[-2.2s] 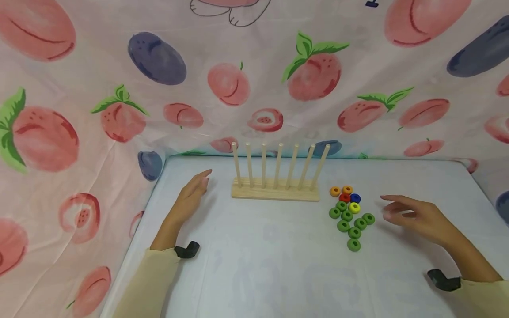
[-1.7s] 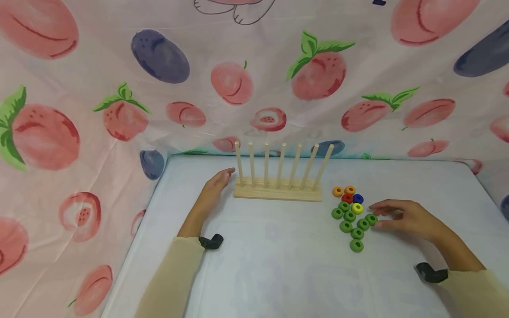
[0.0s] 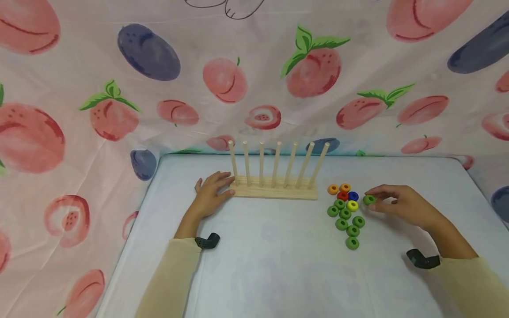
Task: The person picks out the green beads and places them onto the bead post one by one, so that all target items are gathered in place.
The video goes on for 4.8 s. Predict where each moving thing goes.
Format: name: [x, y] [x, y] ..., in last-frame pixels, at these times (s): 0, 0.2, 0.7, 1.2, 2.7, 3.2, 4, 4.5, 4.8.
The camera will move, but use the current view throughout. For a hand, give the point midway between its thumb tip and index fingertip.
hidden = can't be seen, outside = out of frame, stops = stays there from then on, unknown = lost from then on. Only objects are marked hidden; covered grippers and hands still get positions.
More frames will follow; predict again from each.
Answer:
green wooden bead: [369, 201] [366, 192] [360, 171] [352, 153] [326, 147] [325, 148] [323, 153] [310, 186] [310, 186]
right hand: [367, 201] [364, 193] [359, 172] [349, 154] [325, 149] [324, 150] [323, 151] [334, 156] [344, 173]

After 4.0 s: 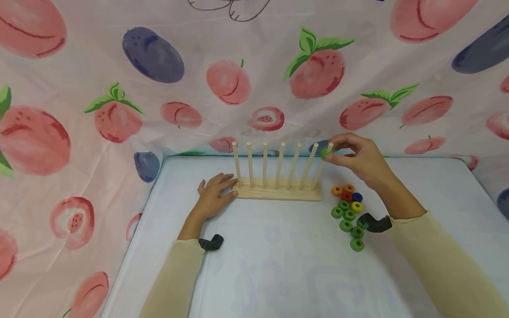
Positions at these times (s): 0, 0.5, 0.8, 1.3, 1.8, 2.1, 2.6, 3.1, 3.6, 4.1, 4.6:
green wooden bead: [327, 154] [313, 187] stops
green wooden bead: [361, 224] [361, 224] [361, 224] [361, 224] [361, 224] [361, 224] [364, 223] [365, 222] [366, 215] [364, 195] [362, 184]
right hand: [327, 152] [337, 157] [348, 174] [365, 200] [366, 215] [365, 219] [364, 223] [365, 222] [367, 214] [365, 197] [363, 186]

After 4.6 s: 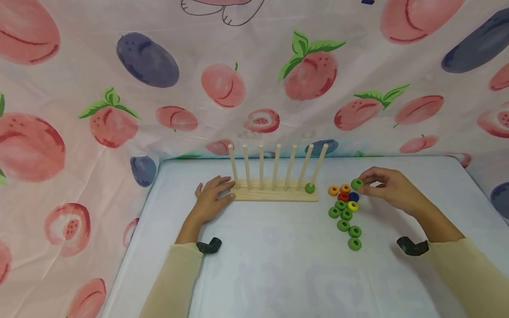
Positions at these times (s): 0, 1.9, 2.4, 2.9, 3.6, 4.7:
green wooden bead: [357, 184] [327, 142] [323, 150] [323, 151] [323, 151] [311, 185]
right hand: [359, 185] [327, 143] [323, 150] [323, 152] [324, 151] [338, 172]

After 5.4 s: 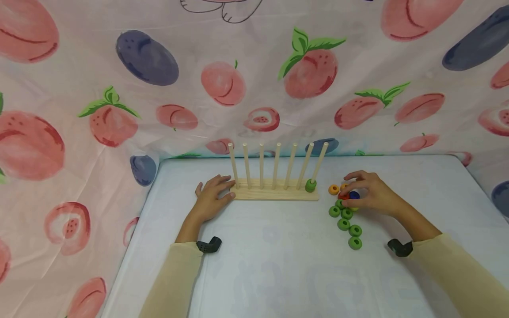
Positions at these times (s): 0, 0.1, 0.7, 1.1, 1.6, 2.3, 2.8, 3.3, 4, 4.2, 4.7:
green wooden bead: [340, 204] [340, 204] [336, 201] [336, 201] [336, 200] [337, 186] [337, 176] [336, 166] [335, 144] [333, 140] [329, 140]
right hand: [342, 201] [343, 202] [339, 201] [338, 202] [338, 200] [339, 187] [337, 177] [336, 165] [337, 142] [335, 139] [329, 139]

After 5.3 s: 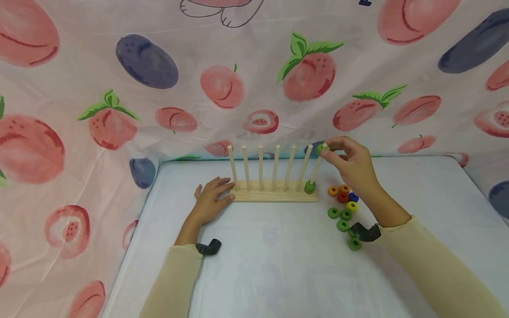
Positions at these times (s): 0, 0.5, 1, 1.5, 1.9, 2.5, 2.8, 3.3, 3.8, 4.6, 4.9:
green wooden bead: [323, 149] [323, 150] [323, 150] [322, 150] [312, 182] stops
right hand: [323, 149] [324, 149] [323, 149] [323, 149] [328, 151] [336, 180] [336, 197] [335, 208] [333, 215] [334, 211] [335, 208]

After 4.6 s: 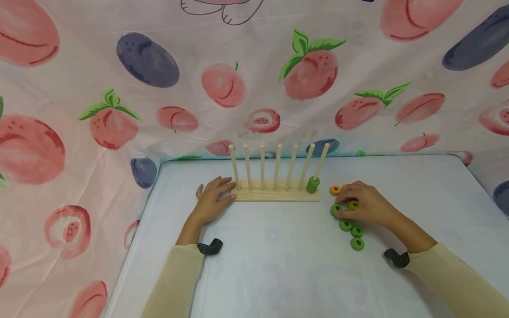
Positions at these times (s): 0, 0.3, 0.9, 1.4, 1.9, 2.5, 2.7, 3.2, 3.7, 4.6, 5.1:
green wooden bead: [336, 209] [338, 206] [339, 196] [339, 188] [339, 176] [340, 155] [340, 149] [333, 140] [326, 148] [321, 163] [316, 177]
right hand: [336, 210] [337, 208] [340, 198] [339, 189] [338, 176] [338, 155] [338, 149] [332, 141] [325, 148] [323, 149] [328, 153]

